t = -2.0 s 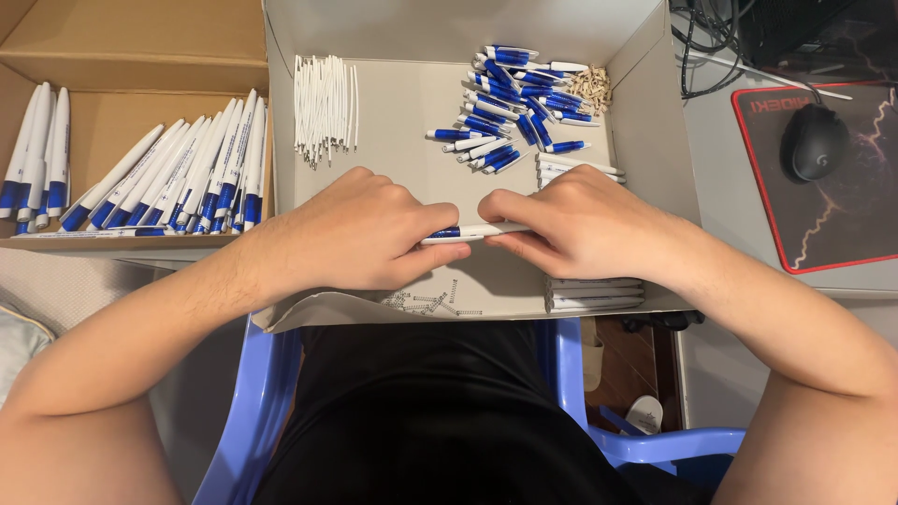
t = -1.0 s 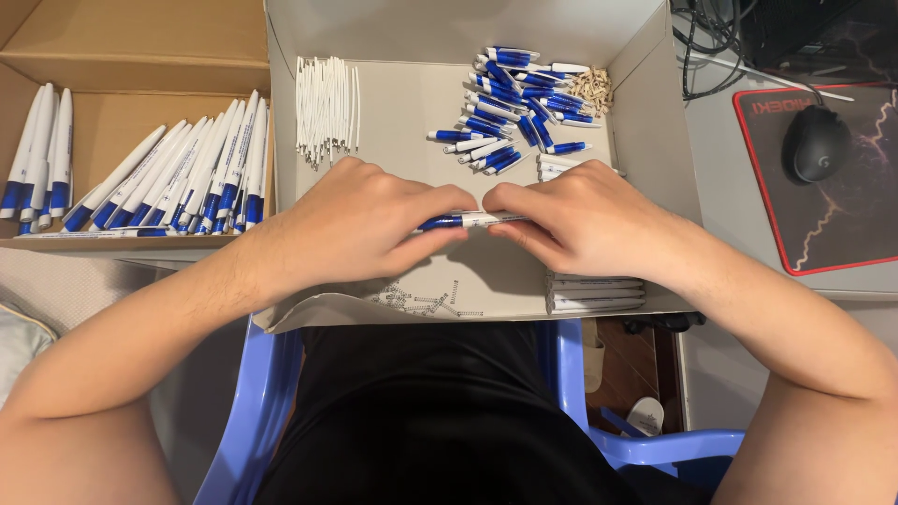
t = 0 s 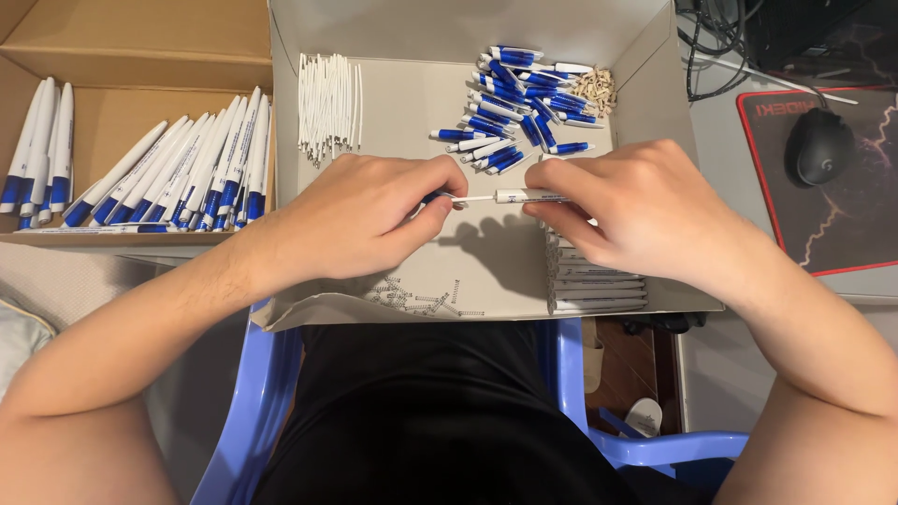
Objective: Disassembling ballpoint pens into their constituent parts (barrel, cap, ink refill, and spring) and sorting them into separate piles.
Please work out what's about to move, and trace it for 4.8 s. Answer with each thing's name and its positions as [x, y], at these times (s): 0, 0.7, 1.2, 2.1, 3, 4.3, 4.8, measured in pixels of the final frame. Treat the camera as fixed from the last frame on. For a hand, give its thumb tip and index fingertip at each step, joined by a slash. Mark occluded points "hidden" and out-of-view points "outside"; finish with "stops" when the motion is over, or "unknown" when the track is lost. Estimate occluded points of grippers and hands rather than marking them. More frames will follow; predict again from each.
white pen barrel: [547, 196] [604, 185] [626, 172] [528, 209] [594, 213] hidden hidden
thin white ink refill: [483, 198] [485, 185] [482, 153] [467, 139] [381, 89] [375, 81] [411, 120]
small metal spring: hidden hidden hidden hidden [415, 162] [407, 161] [411, 196]
left hand: [443, 198]/[453, 202] [456, 188]/[442, 194] [437, 174]/[452, 177] [474, 226]/[415, 189] [386, 167]/[328, 143] [375, 169]/[322, 138] [389, 186]/[372, 165]
right hand: [537, 198]/[547, 189] [591, 189]/[598, 176] [617, 177]/[622, 167] [524, 213]/[530, 202] [605, 221]/[589, 213] [601, 289]/[629, 278] [572, 242]/[604, 240]

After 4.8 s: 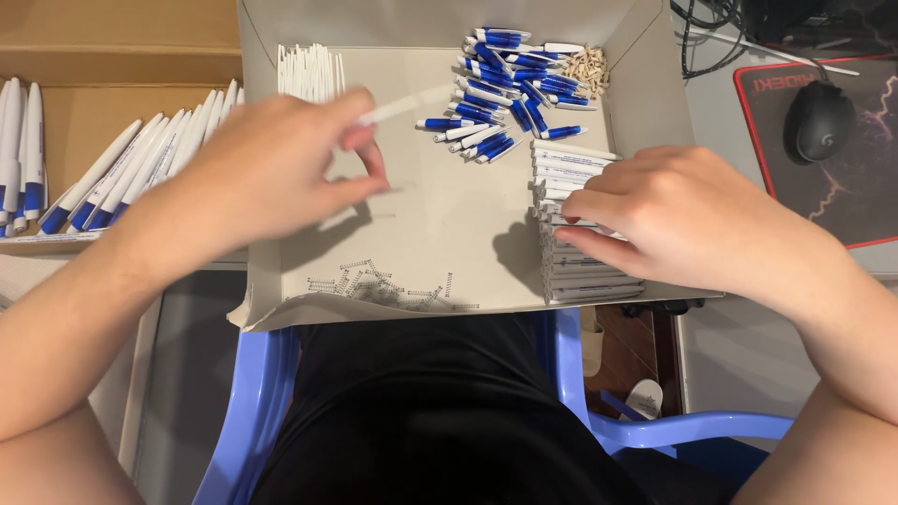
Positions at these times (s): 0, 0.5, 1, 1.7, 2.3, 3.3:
blue and white pen cap: hidden hidden hidden [360, 205] [332, 186] hidden
thin white ink refill: [391, 109] [420, 210] [451, 212] [417, 150] [396, 109] hidden
left hand: [372, 179]/[353, 158] [384, 264]/[361, 238] [431, 249]/[406, 230] [350, 209]/[406, 213] [333, 196]/[366, 194] [352, 115]/[339, 135]
right hand: [565, 231]/[597, 228] [549, 244]/[575, 225] [507, 214]/[516, 225] [515, 159]/[550, 183] [408, 134]/[433, 141] [437, 95]/[433, 92]

